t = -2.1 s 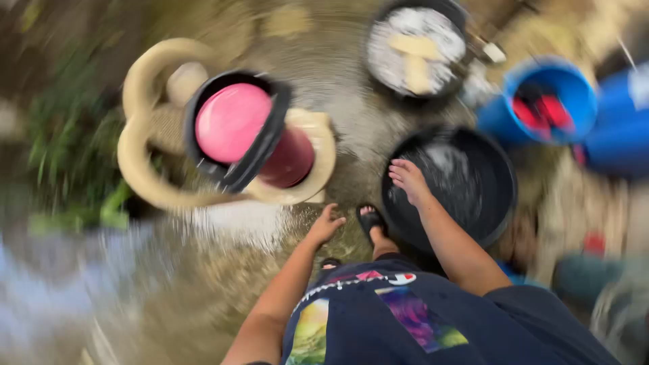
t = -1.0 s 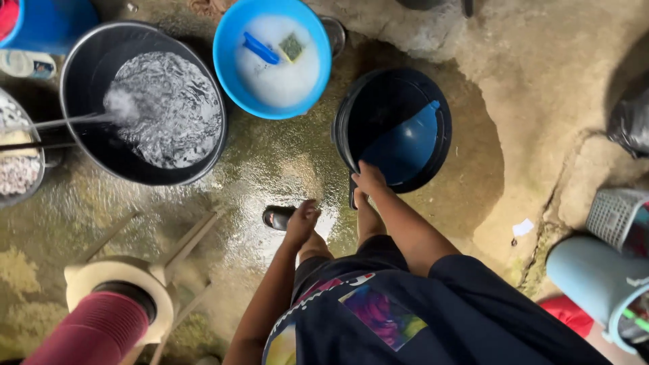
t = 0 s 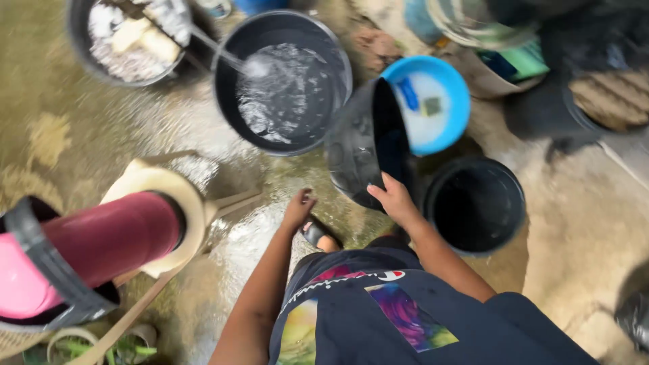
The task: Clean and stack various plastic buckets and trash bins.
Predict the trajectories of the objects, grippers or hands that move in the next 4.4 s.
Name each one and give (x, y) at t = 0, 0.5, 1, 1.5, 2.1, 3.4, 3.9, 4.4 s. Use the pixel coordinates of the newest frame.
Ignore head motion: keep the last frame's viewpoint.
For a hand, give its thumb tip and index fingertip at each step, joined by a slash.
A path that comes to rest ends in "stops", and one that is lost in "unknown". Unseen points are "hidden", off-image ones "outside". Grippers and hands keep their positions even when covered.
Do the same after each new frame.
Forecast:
black domed bin lid with blue flap: (369, 144) (275, 185) (301, 151) (297, 114) (294, 91) (279, 103) (274, 88) (242, 118)
left hand: (316, 199)/(310, 190) (261, 218)/(253, 212) (277, 202)/(272, 197) (271, 170)/(261, 159) (269, 141)/(271, 128) (247, 94)/(244, 100) (282, 100)/(284, 105) (247, 136)/(239, 132)
right hand: (367, 184)/(364, 173) (288, 192)/(287, 180) (301, 169)/(298, 164) (312, 154)/(308, 155) (303, 120)/(290, 119) (323, 134)/(324, 133) (285, 128)/(295, 96) (290, 115)/(288, 115)

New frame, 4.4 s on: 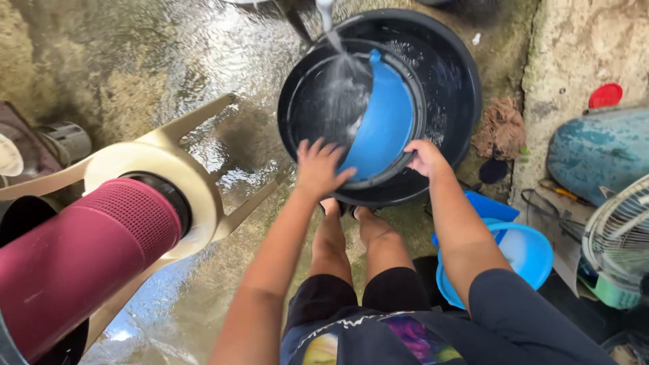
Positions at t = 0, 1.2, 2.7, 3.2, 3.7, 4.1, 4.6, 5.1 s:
black domed bin lid with blue flap: (353, 114) (349, 98) (349, 90) (355, 160) (376, 111) (383, 87) (427, 75) (395, 138)
left hand: (353, 171)/(342, 147) (310, 109)/(323, 106) (295, 162)/(307, 146) (358, 158)/(348, 148) (313, 108)/(325, 109) (322, 110)/(332, 116) (336, 128)/(335, 126) (316, 136)/(318, 136)
right hand: (408, 146)/(403, 136) (416, 175)/(417, 170) (413, 133)/(422, 114) (440, 118)/(428, 130) (438, 135)/(429, 141) (437, 99)/(426, 90) (381, 85)/(390, 77) (446, 122)/(437, 119)

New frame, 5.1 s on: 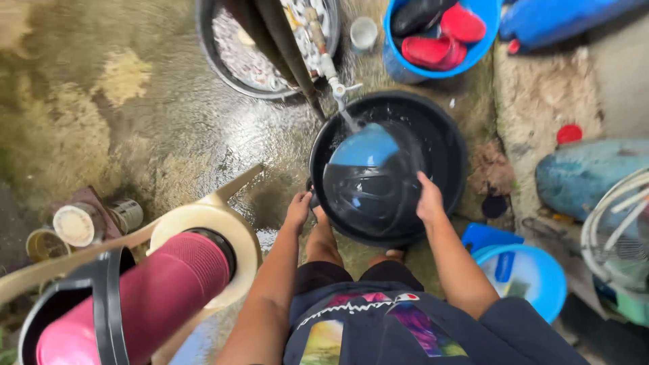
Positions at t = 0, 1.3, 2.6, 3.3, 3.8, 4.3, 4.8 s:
black domed bin lid with blue flap: (372, 177) outside outside stops
black ribbed trash bin: (455, 359) (455, 359) (455, 359) (455, 359) (444, 304) (433, 341) (388, 349)
left hand: (309, 193)/(312, 194) outside (205, 341)/(193, 322) (360, 364)/(363, 354) (353, 355)/(354, 346) (346, 353)/(347, 340) (303, 317)/(297, 299)
right hand: (420, 173)/(412, 172) (159, 237)/(156, 245) (291, 275)/(288, 269) (381, 342)/(392, 336) (402, 318)/(408, 318) outside outside

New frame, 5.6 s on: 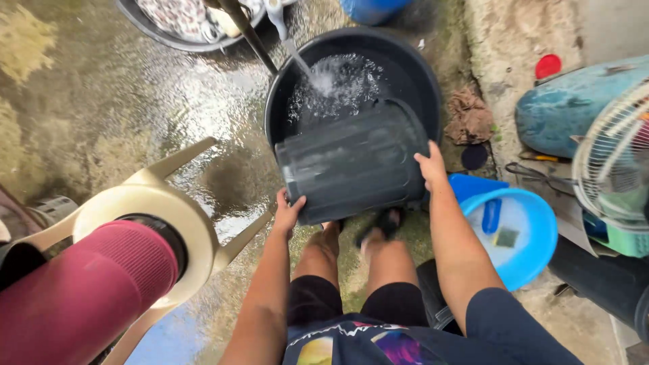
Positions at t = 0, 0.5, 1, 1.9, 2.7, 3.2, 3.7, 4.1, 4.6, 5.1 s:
black ribbed trash bin: (353, 164) outside (319, 27) (331, 28) (307, 93) (261, 39) (320, 32) (374, 58) (359, 87) (345, 114)
left hand: (303, 198)/(291, 189) (304, 151)/(277, 136) (277, 126)/(263, 127) (333, 138)/(314, 127) (295, 161)/(288, 164) (302, 129)/(296, 136) (306, 103)/(288, 78) (373, 166)/(355, 158) (372, 162)/(351, 160) (357, 158)/(346, 165)
right hand: (416, 154)/(426, 139) (396, 86)/(411, 70) (389, 142)/(397, 137) (390, 130)/(395, 125) (317, 135)/(314, 126) (318, 147)/(320, 136) (407, 140)/(401, 126) (391, 166)/(392, 156) (388, 154)/(388, 147) (380, 152)/(376, 149)

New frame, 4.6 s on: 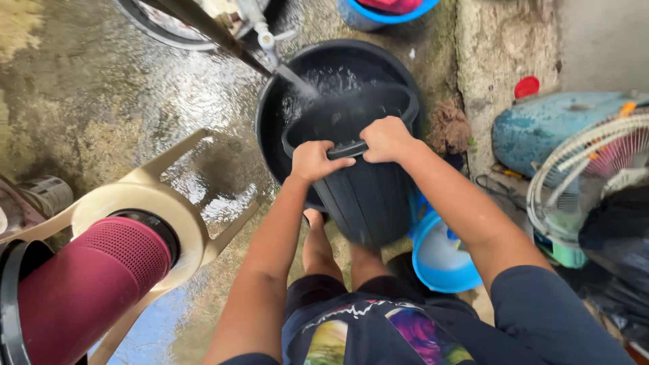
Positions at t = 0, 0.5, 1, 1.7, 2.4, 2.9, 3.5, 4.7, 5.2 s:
black ribbed trash bin: (357, 162) (370, 209) (361, 205) (330, 92) (335, 91) (340, 138) (353, 134) (365, 135) (363, 152)
left hand: (353, 164)/(330, 159) (337, 156)/(325, 162) (336, 153)/(324, 153) (321, 166)/(311, 151) (280, 160)/(250, 144) (293, 200)/(271, 200) (302, 144)/(272, 138) (318, 122)/(295, 105) (334, 190)/(314, 179)
right hand: (371, 155)/(371, 147) (362, 152)/(358, 148) (359, 146)/(357, 140) (352, 163)/(352, 148) (344, 162)/(353, 146) (382, 134)/(387, 139) (426, 117)/(430, 110) (420, 164)/(416, 163) (387, 187)/(402, 191)

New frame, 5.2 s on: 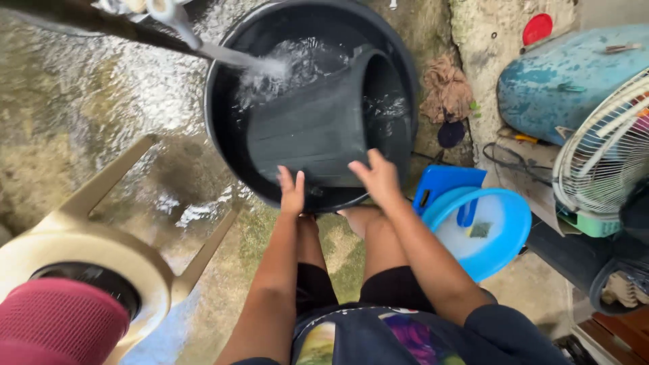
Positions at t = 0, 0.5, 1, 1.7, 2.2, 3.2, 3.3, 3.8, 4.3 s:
black ribbed trash bin: (324, 127) (307, 145) (295, 132) (352, 218) (351, 222) (325, 123) (325, 120) (307, 116) (296, 142)
left hand: (301, 171)/(280, 161) (254, 172)/(218, 165) (332, 203)/(316, 194) (324, 165)/(319, 165) (322, 164)/(317, 165) (268, 141)/(275, 145) (262, 139)/(270, 144) (248, 152)/(256, 151) (328, 155)/(329, 162)
right hand: (351, 163)/(369, 165) (334, 226)/(319, 201) (333, 191)/(331, 190) (343, 161)/(334, 156) (341, 159)/(335, 156) (348, 158)/(364, 123) (343, 147)/(360, 114) (320, 135)/(328, 96) (347, 191)/(366, 161)

